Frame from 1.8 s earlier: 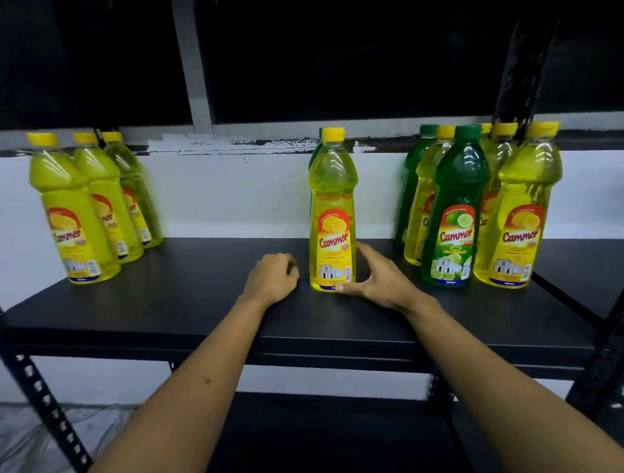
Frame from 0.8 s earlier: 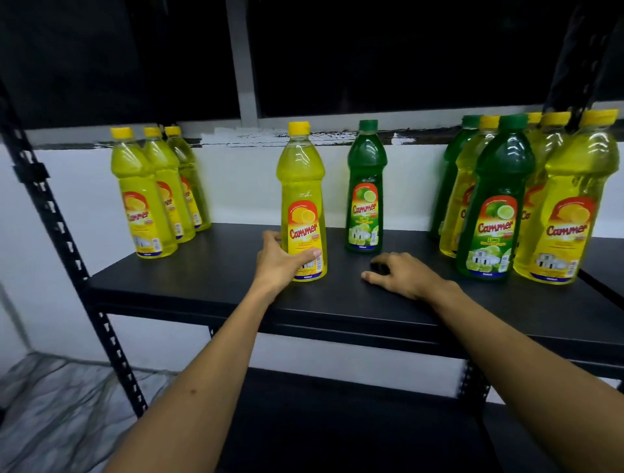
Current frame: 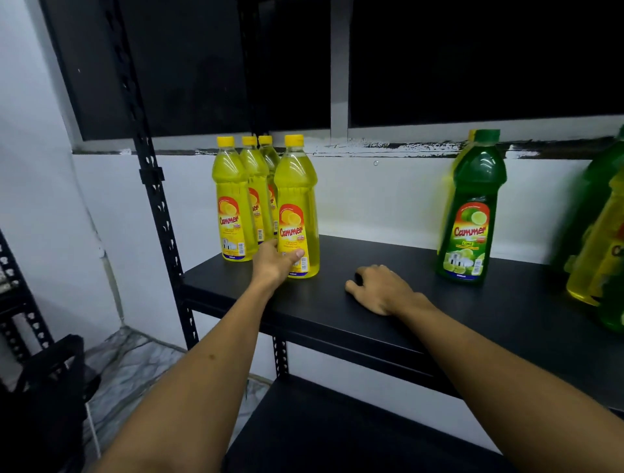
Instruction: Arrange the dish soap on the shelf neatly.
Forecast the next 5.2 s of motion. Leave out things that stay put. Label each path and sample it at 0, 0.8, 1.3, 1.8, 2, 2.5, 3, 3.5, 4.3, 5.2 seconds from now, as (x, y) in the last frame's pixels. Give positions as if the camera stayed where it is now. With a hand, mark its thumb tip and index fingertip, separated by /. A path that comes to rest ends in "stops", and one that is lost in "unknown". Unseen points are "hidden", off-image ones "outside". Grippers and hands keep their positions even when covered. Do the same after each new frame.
yellow dish soap bottle: (296, 210) (310, 193) (314, 190) stops
green dish soap bottle: (474, 209) (474, 209) (474, 209) (474, 209) (474, 209) (474, 209) (483, 208) (534, 203) (538, 199) (538, 199)
yellow dish soap bottle: (451, 195) (451, 195) (451, 195) (451, 195) (451, 195) (451, 195) (451, 195) (451, 195) (451, 195) (437, 207)
left hand: (302, 250)/(294, 244) (312, 226)/(305, 224) (316, 223)/(305, 221) (313, 238)/(299, 227) (314, 248)/(309, 247) (342, 270)/(338, 273) (422, 277)/(411, 277) (420, 276)/(409, 275) (421, 275)/(410, 277) (430, 257)/(397, 231)
right hand: (347, 280)/(362, 288) (342, 265)/(351, 269) (343, 266)/(353, 273) (342, 264)/(349, 260) (345, 265)/(352, 260) (410, 244)/(409, 239) (458, 250)/(486, 251) (504, 246)/(539, 243) (470, 242)/(491, 227) (436, 277)/(449, 238)

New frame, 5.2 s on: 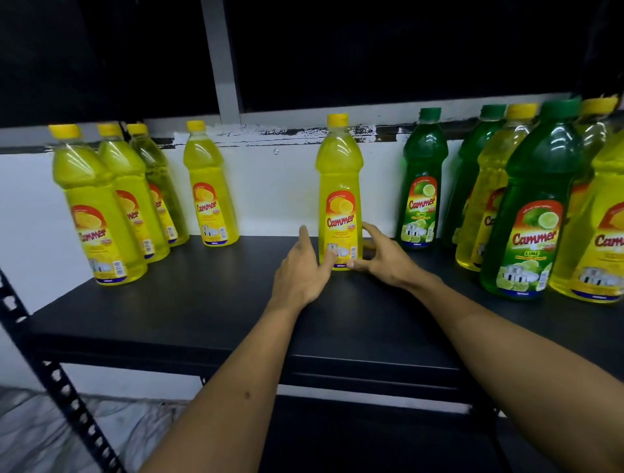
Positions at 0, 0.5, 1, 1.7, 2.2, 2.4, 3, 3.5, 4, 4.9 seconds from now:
yellow dish soap bottle: (340, 195) (297, 201) (240, 199) (185, 196) stops
left hand: (335, 248)/(302, 224) (325, 245)/(282, 237) (270, 240)/(220, 232) (213, 234)/(176, 235) (212, 236)/(179, 237) (211, 237)/(177, 236) (213, 240)/(174, 236) (235, 269)/(229, 270) (319, 283)/(315, 284) (338, 289)/(328, 276)
right hand: (345, 267)/(354, 226) (325, 274)/(332, 241) (307, 280)/(306, 259) (304, 285)/(298, 267) (304, 284)/(298, 266) (303, 285)/(297, 267) (304, 283)/(299, 266) (341, 259)/(349, 261) (376, 274)/(375, 273) (522, 268)/(586, 252)

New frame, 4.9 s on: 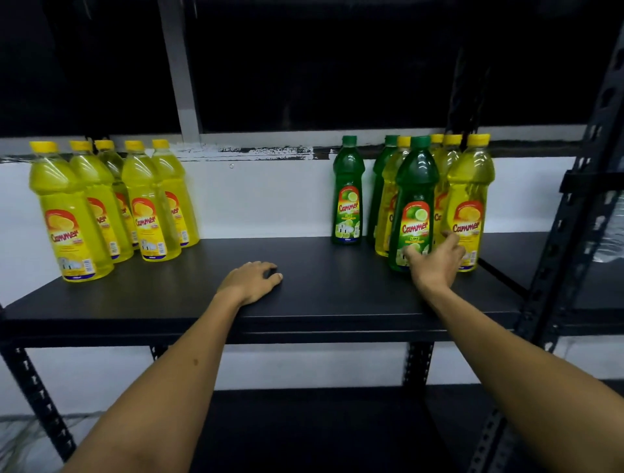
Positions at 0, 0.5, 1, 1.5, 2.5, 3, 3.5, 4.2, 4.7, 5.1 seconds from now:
green dish soap bottle: (414, 206) (413, 208) (372, 210) (352, 200) stops
yellow dish soap bottle: (468, 205) (468, 205) (468, 205) (468, 205) (468, 205) (468, 205) (461, 206) (364, 214) (269, 217) (240, 217)
left hand: (280, 273)/(274, 266) (279, 273)/(274, 265) (278, 273)/(273, 266) (279, 273)/(273, 265) (280, 273)/(274, 265) (280, 273)/(274, 265) (280, 273)/(275, 265) (277, 271)/(273, 271) (269, 240)/(248, 235) (263, 248)/(226, 236)
right hand: (406, 249)/(443, 236) (396, 239)/(430, 226) (357, 263)/(382, 235) (338, 246)/(367, 227) (388, 247)/(393, 224) (440, 244)/(499, 224) (434, 253)/(468, 237) (344, 269)/(376, 248) (280, 283)/(289, 244) (278, 275)/(287, 277)

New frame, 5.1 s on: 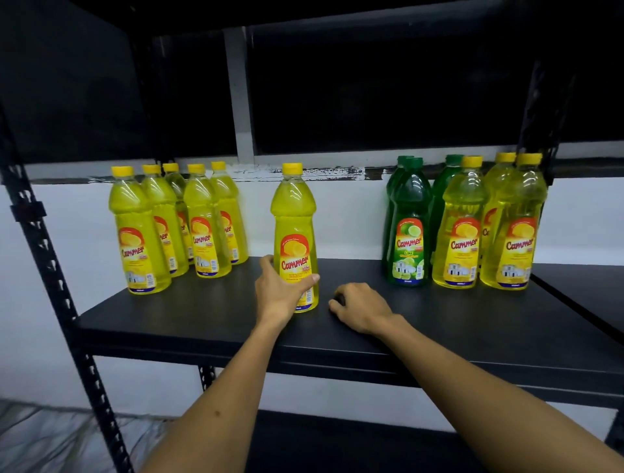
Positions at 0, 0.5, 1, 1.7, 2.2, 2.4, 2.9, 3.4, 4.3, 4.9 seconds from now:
yellow dish soap bottle: (294, 240) (243, 236) (211, 235) (190, 231) stops
yellow dish soap bottle: (463, 225) (463, 225) (463, 225) (463, 225) (463, 225) (463, 225) (463, 225) (463, 225) (463, 225) (448, 233)
left hand: (317, 272)/(279, 258) (260, 269)/(226, 259) (227, 269)/(196, 255) (200, 265)/(175, 264) (197, 264)/(169, 262) (198, 263)/(169, 261) (239, 287)/(215, 262) (350, 294)/(344, 286) (368, 289)/(361, 278) (371, 285)/(362, 282)
right hand: (330, 301)/(338, 303) (311, 287)/(317, 294) (303, 279)/(309, 281) (306, 279)/(309, 285) (303, 279)/(308, 282) (303, 279)/(308, 282) (315, 265)/(319, 271) (421, 272)/(423, 278) (441, 262)/(477, 246) (436, 289)/(454, 255)

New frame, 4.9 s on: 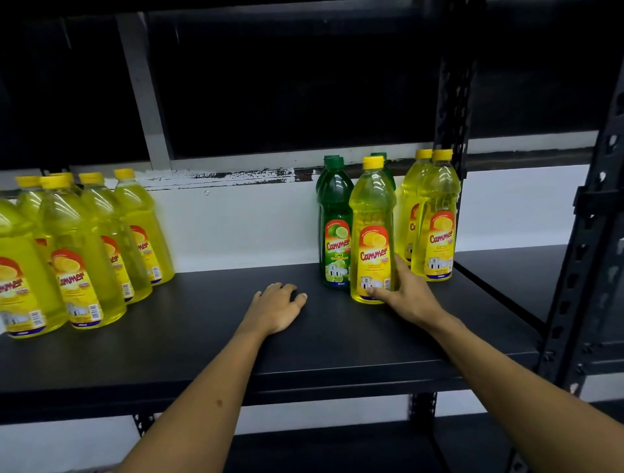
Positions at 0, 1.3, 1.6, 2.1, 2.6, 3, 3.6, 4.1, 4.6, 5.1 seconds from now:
yellow dish soap bottle: (372, 232) (274, 244) (223, 243) (191, 235) (187, 229) stops
left hand: (303, 293)/(296, 290) (290, 292)/(266, 273) (243, 289)/(218, 275) (205, 276)/(187, 266) (199, 266)/(186, 260) (198, 263)/(183, 257) (199, 274)/(177, 268) (224, 296)/(226, 290) (315, 284)/(311, 285) (328, 286)/(314, 285)
right hand: (365, 290)/(381, 254) (325, 303)/(336, 304) (282, 303)/(295, 305) (250, 289)/(262, 293) (247, 286)/(257, 287) (248, 286)/(257, 287) (250, 286)/(259, 293) (272, 290)/(273, 298) (372, 277)/(372, 284) (415, 244)/(458, 245)

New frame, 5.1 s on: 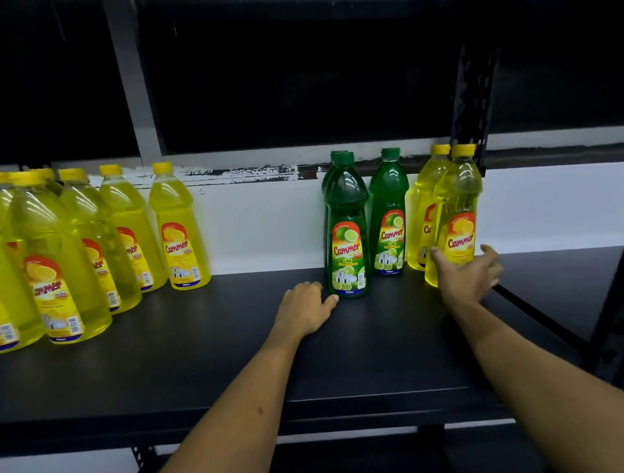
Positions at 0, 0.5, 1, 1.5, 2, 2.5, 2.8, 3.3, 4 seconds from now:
yellow dish soap bottle: (455, 216) (440, 222) (378, 237) (357, 242) (356, 241) (352, 241) (329, 246) (257, 251) (176, 247)
left hand: (335, 294)/(319, 292) (334, 293)/(318, 289) (320, 280)/(316, 281) (353, 286)/(327, 259) (365, 299)/(331, 256) (369, 295)/(329, 260) (345, 299)/(310, 269) (270, 304)/(233, 285) (193, 292)/(150, 277)
right hand: (432, 248)/(479, 249) (414, 258)/(454, 238) (374, 294)/(388, 251) (367, 302)/(362, 271) (390, 289)/(391, 275) (384, 289)/(383, 284) (373, 304)/(371, 306) (300, 318)/(302, 323) (250, 305)/(248, 287)

